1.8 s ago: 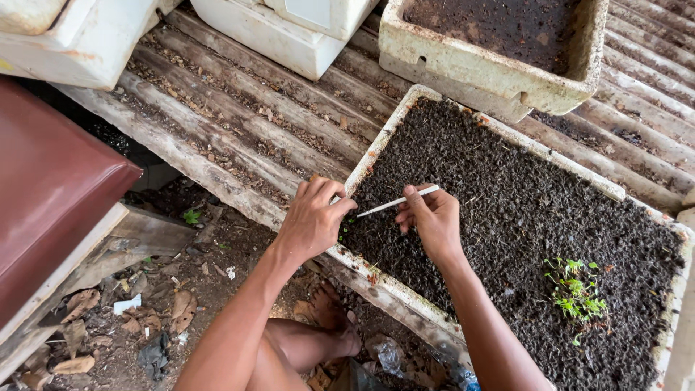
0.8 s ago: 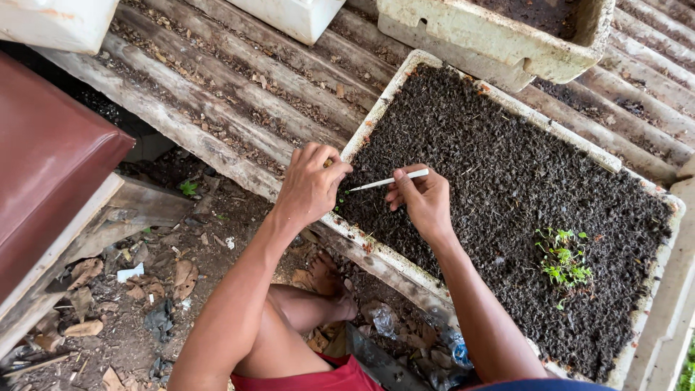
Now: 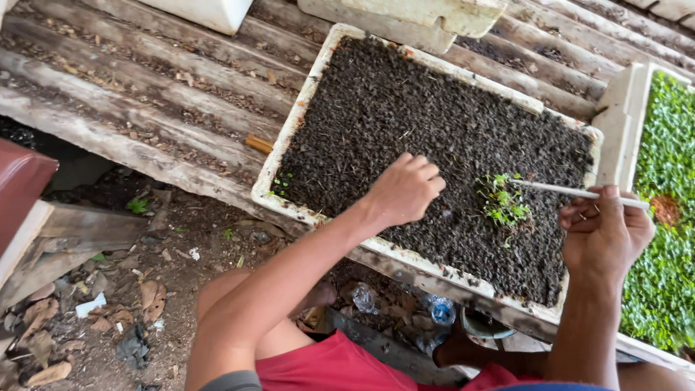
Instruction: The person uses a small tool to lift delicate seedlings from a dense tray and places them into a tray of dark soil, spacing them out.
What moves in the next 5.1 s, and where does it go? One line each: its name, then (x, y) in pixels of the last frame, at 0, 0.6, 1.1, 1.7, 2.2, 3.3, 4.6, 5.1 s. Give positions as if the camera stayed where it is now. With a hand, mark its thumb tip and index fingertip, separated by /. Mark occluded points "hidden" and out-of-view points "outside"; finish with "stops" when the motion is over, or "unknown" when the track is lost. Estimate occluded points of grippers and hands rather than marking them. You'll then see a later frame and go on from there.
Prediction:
white pointed stick tool: (579, 193) (593, 223) (501, 203) (304, 173) (281, 175) (297, 164) (319, 164) (315, 166)
tiny green seedling: hidden hidden (367, 185) (269, 186) (262, 191) hidden (281, 195) (281, 195)
left hand: (420, 182)/(424, 196) (471, 186)/(468, 193) (365, 182)/(361, 183) (259, 191)/(255, 190) (252, 193)/(251, 193) (265, 194)/(265, 195) (273, 192)/(269, 197) (282, 192)/(279, 196)
right hand: (607, 185)/(589, 193) (621, 217)/(605, 222) (521, 197)/(510, 200) (300, 171)/(304, 174) (271, 177)/(276, 183) (293, 167)/(297, 173) (320, 150)/(321, 157) (316, 158)/(317, 164)

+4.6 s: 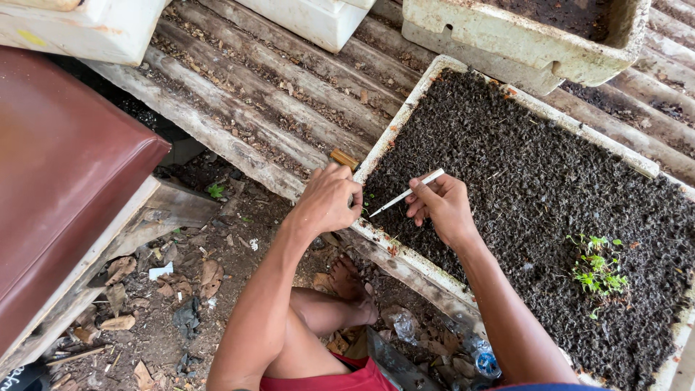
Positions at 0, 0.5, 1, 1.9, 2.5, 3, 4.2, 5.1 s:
white pointed stick tool: (407, 192) (403, 193) (390, 195) (403, 190) (407, 197) (405, 195) (409, 200) (428, 222)
left hand: (357, 211)/(352, 214) (367, 213)/(362, 216) (360, 208)/(361, 207) (357, 203)/(358, 203) (356, 215)/(360, 215) (356, 223)/(363, 221) (358, 219)/(368, 216) (358, 217)/(368, 217)
right hand: (412, 179)/(410, 185) (406, 186)/(404, 192) (386, 198)/(387, 200) (409, 177)/(406, 184) (411, 188)/(408, 195) (410, 189)/(407, 194) (417, 191)/(413, 197) (437, 222)/(430, 223)

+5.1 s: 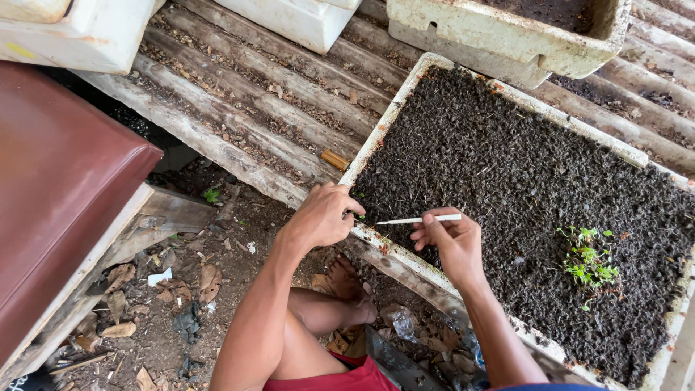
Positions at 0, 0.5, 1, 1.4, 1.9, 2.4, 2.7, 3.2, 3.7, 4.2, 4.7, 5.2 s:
white pointed stick tool: (419, 219) (412, 225) (416, 241) (414, 235) (557, 249) outside outside outside (545, 213) (504, 209) (483, 199) (483, 196)
leafy green seedling sprig: hidden hidden hidden hidden hidden hidden hidden (550, 253) (501, 228) (462, 214) (463, 227) (459, 226)
left hand: (350, 216)/(360, 216) (350, 216)/(361, 217) (349, 213)/(363, 211) (349, 211)/(359, 212) (411, 197)/(391, 203) (547, 264)/(552, 255) (573, 276)/(575, 271) (563, 250)/(560, 243) (510, 221)/(510, 217) (464, 199)/(465, 194) (460, 203)/(465, 197) (454, 199)/(458, 192)
right hand: (428, 219)/(422, 220) (422, 226)/(418, 226) (422, 247)/(419, 238) (422, 244)/(419, 237) (581, 253)/(570, 249) outside outside outside (498, 240)/(531, 208) (484, 224)/(495, 206) (464, 214)/(473, 196) (464, 207)/(474, 194)

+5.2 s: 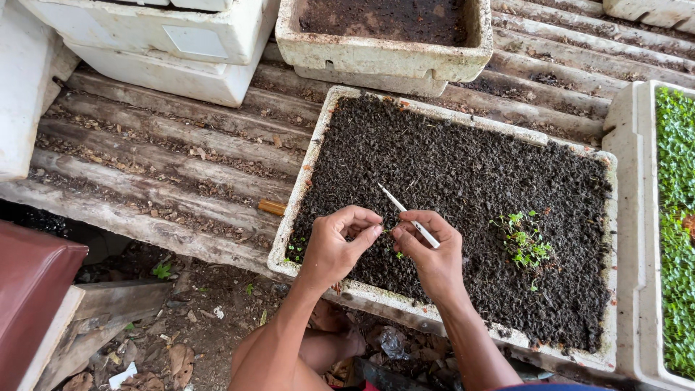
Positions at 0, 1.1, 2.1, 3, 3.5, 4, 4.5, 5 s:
white pointed stick tool: (408, 215) (370, 237) (302, 233) (338, 228) (330, 226) (295, 226) (439, 215) (450, 243)
left hand: (379, 229)/(382, 221) (289, 241)/(295, 236) (289, 251)/(294, 243) (308, 251)/(308, 243) (301, 248)/(303, 241) (290, 245)/(292, 242) (373, 266)/(374, 262) (395, 262)/(391, 260)
right hand: (395, 231)/(401, 215) (366, 240)/(358, 234) (299, 240)/(310, 244) (347, 212)/(343, 220) (329, 222)/(329, 229) (290, 234)/(300, 239) (456, 203)/(448, 209) (465, 234)/(460, 239)

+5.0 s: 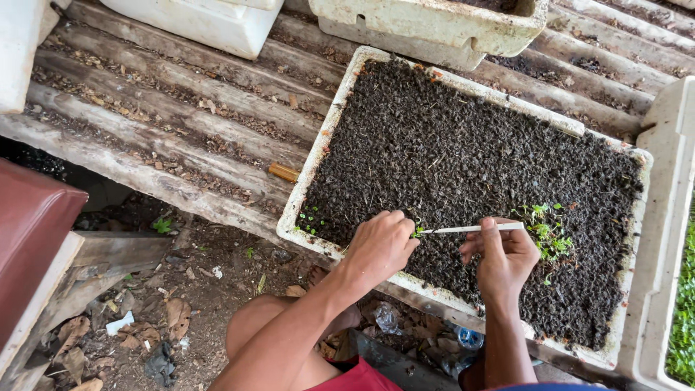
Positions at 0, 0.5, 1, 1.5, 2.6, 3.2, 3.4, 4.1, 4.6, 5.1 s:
white pointed stick tool: (472, 228) (471, 229) (448, 234) (451, 234) (449, 238) (339, 207) (330, 205) (331, 189) (354, 184) (351, 184)
leafy green seedling sprig: (418, 231) (413, 227) (406, 228) (401, 229) (405, 228) (299, 221) (293, 225) (305, 222) (309, 219) (312, 217)
left hand: (411, 241)/(407, 239) (400, 227)/(399, 235) (392, 228)/(390, 234) (392, 228)/(396, 224) (384, 228)/(387, 229) (292, 216)/(298, 213) (290, 215)/(298, 213) (305, 216)/(311, 214) (315, 212)/(318, 211) (317, 213)/(320, 210)
right hand: (491, 220)/(484, 224) (489, 222)/(482, 226) (460, 230)/(455, 231) (468, 233)/(462, 232) (467, 236)/(462, 234) (339, 206)/(338, 204) (328, 205)/(330, 205) (327, 189)/(337, 198) (362, 166)/(363, 176) (355, 169)/(357, 179)

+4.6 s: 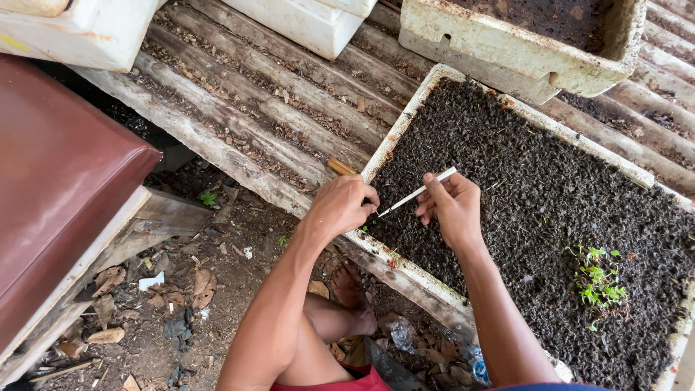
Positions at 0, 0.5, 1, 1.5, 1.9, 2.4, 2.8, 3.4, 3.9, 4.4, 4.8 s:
white pointed stick tool: (417, 192) (413, 192) (391, 189) (408, 189) (398, 188) (388, 184) (435, 189) (428, 196) (419, 194) (425, 202) (527, 211)
left hand: (372, 212)/(374, 212) (374, 212)/(377, 210) (365, 210)/(369, 206) (373, 207)/(373, 205) (370, 206)/(373, 205) (370, 219)/(371, 215) (380, 223)/(384, 217) (370, 216)/(375, 213) (374, 221)/(376, 224) (370, 208)/(373, 210) (431, 218)/(429, 215)
right hand: (429, 176)/(426, 186) (421, 178)/(419, 188) (386, 187)/(393, 196) (404, 185)/(409, 196) (394, 185)/(401, 195) (379, 176)/(392, 182) (450, 171)/(446, 181) (443, 179)/(439, 186) (434, 181)/(431, 188) (440, 189)/(437, 196) (550, 201)/(545, 206)

